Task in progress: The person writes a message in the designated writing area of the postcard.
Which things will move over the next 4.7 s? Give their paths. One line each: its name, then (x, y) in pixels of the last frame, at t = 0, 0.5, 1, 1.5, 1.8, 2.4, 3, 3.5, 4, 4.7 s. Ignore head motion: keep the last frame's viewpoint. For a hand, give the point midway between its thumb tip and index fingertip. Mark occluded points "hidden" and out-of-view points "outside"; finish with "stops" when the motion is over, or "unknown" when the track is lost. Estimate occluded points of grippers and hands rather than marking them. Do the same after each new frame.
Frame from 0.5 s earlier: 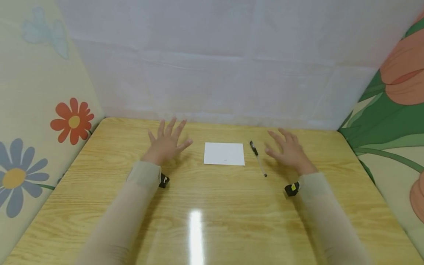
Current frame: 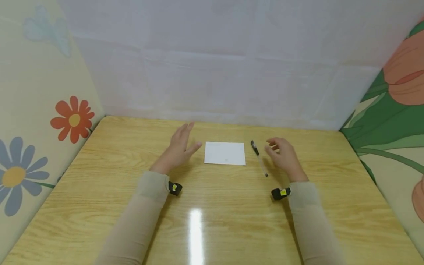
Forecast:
clear pen with black grip: (260, 160) (260, 160) (260, 160) (259, 159) (260, 159) (261, 157) (260, 156) (254, 157) (248, 158) (238, 162)
pen cap with black clip: (254, 146) (254, 146) (254, 146) (254, 145) (254, 145) (251, 145) (250, 143) (242, 143) (236, 144) (223, 150)
left hand: (184, 132) (183, 135) (183, 140) (186, 144) (187, 145) (187, 146) (187, 147) (188, 146) (192, 147) (197, 149)
right hand: (252, 143) (247, 146) (247, 149) (244, 154) (243, 155) (245, 155) (244, 153) (238, 152) (231, 153) (221, 159)

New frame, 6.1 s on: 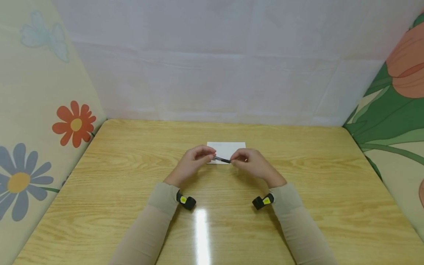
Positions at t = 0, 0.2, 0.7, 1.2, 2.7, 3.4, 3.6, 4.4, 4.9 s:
clear pen with black grip: (235, 163) (235, 163) (235, 163) (233, 163) (233, 150) (241, 151) stops
pen cap with black clip: (217, 158) (218, 158) (217, 157) (216, 157) (214, 148) (221, 151) (222, 152) stops
left hand: (201, 154) (201, 154) (201, 155) (198, 153) (195, 147) (203, 150) (205, 151) stops
right hand: (217, 161) (217, 161) (217, 161) (220, 159) (220, 155) stops

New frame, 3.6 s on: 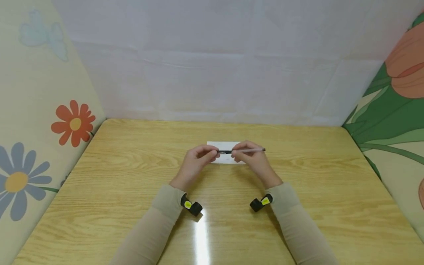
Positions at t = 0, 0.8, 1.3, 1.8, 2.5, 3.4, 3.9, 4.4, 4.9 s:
clear pen with black grip: (241, 151) (242, 153) (241, 153) (241, 154) (241, 155) (239, 157) (261, 145) stops
pen cap with black clip: (221, 152) (222, 153) (222, 154) (221, 154) (220, 155) (219, 157) (193, 146) (192, 145) (188, 143)
left hand: (204, 151) (205, 152) (204, 153) (203, 153) (202, 153) (201, 156) (179, 147) (176, 144) (174, 143)
right hand: (219, 150) (217, 152) (217, 153) (217, 153) (216, 155) (215, 157) (234, 143) stops

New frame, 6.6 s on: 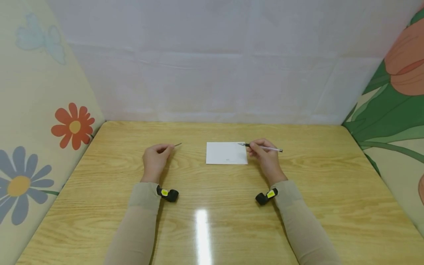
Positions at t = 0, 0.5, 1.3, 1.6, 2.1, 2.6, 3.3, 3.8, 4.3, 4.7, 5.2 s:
left hand: (160, 146) (160, 148) (159, 149) (159, 148) (163, 145) (171, 145) (186, 146) (191, 149) (194, 153) stops
right hand: (236, 143) (236, 143) (235, 144) (236, 144) (236, 144) (236, 144) (236, 144) (236, 144) (236, 145) (234, 144) (227, 145)

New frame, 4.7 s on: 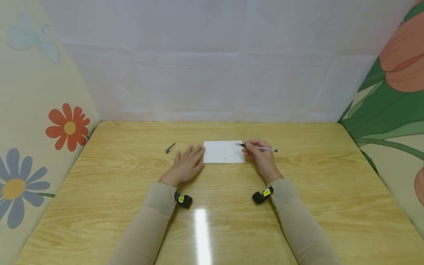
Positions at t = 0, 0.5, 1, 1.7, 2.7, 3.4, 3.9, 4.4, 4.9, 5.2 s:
clear pen with black grip: (256, 147) (250, 148) (239, 140) (225, 131) (223, 134) stops
right hand: (231, 143) (224, 144) (212, 139) (201, 134) (200, 138) stops

